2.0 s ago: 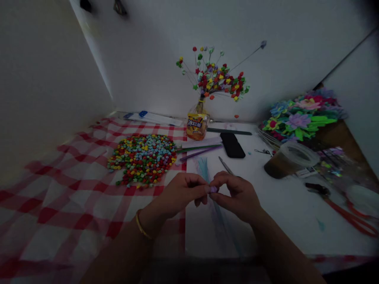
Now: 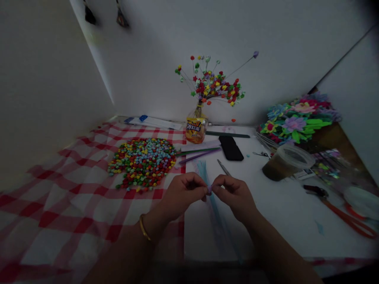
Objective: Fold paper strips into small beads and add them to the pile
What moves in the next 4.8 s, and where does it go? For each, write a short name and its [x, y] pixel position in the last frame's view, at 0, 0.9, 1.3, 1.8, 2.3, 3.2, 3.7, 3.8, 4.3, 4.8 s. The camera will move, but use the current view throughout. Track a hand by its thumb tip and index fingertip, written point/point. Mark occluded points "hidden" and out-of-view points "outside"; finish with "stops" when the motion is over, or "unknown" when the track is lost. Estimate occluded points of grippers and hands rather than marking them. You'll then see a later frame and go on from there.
left hand: [210, 189]/[208, 190] [211, 189]/[209, 189] [210, 185]/[208, 184] [210, 186]/[209, 187] [210, 186]/[209, 185] [212, 190]/[212, 184] [214, 193]/[214, 187] [214, 193]/[213, 187] [214, 195]/[211, 187] [212, 190]/[210, 182]

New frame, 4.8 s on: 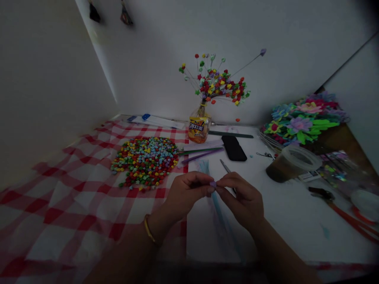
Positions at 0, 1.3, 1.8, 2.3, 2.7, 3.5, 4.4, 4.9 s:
small purple folded paper bead: [213, 185] [214, 186] [214, 184] [216, 197] [213, 191] [215, 187] [213, 187] [213, 184]
left hand: [216, 190]/[214, 182] [215, 191]/[215, 183] [214, 184]/[213, 187] [216, 198]/[214, 199] [212, 189]/[211, 192] [216, 188]/[213, 189] [212, 183]/[211, 181] [214, 188]/[213, 180]
right hand: [219, 189]/[216, 185] [217, 186]/[218, 189] [216, 186]/[216, 191] [217, 192]/[220, 203] [216, 188]/[218, 195] [217, 185]/[218, 190] [216, 186]/[216, 189] [217, 186]/[217, 184]

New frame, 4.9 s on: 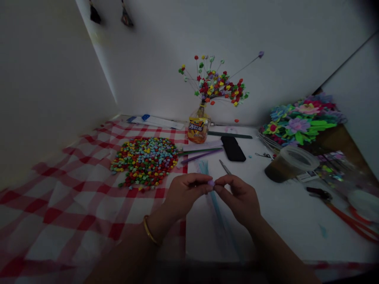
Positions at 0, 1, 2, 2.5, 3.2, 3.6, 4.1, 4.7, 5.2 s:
right hand: [216, 186]/[216, 184] [218, 185]/[215, 186] [216, 187]/[214, 189] [218, 187]/[215, 185] [217, 191]/[213, 194] [218, 188]/[215, 188] [218, 189]/[216, 187] [217, 190]/[216, 192] [218, 188]/[216, 187]

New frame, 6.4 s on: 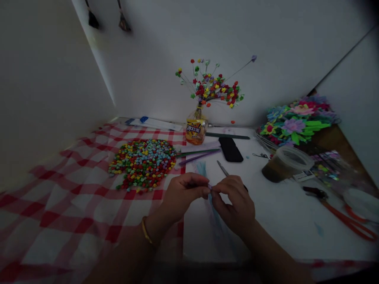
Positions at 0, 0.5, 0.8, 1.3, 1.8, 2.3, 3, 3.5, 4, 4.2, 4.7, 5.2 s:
left hand: [210, 192]/[207, 183] [209, 190]/[211, 185] [209, 191]/[212, 187] [208, 188]/[209, 186] [210, 190]/[210, 192] [209, 190]/[210, 185] [209, 190]/[208, 191] [209, 191]/[208, 183] [211, 194]/[209, 191] [211, 194]/[209, 189] [210, 193]/[208, 185] [210, 193]/[213, 189]

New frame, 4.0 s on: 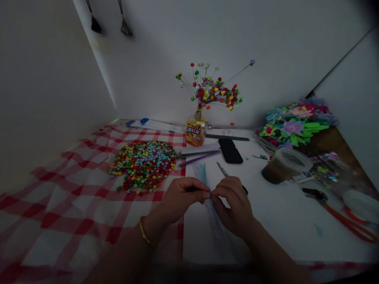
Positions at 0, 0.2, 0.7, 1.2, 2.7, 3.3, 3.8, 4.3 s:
small purple folded paper bead: [210, 193] [210, 193] [209, 191] [211, 190] [174, 158] hidden hidden hidden
left hand: [211, 195]/[209, 192] [211, 195]/[209, 191] [210, 194]/[208, 187] [210, 195]/[213, 190] [173, 158]/[171, 160] [154, 152]/[151, 149] [198, 174]/[199, 175] [204, 179]/[203, 184]
right hand: [214, 195]/[213, 197] [215, 195]/[213, 197] [215, 193]/[211, 193] [215, 190]/[214, 194] [201, 190]/[210, 192] [206, 187]/[209, 192] [210, 181]/[210, 191] [209, 181]/[206, 186]

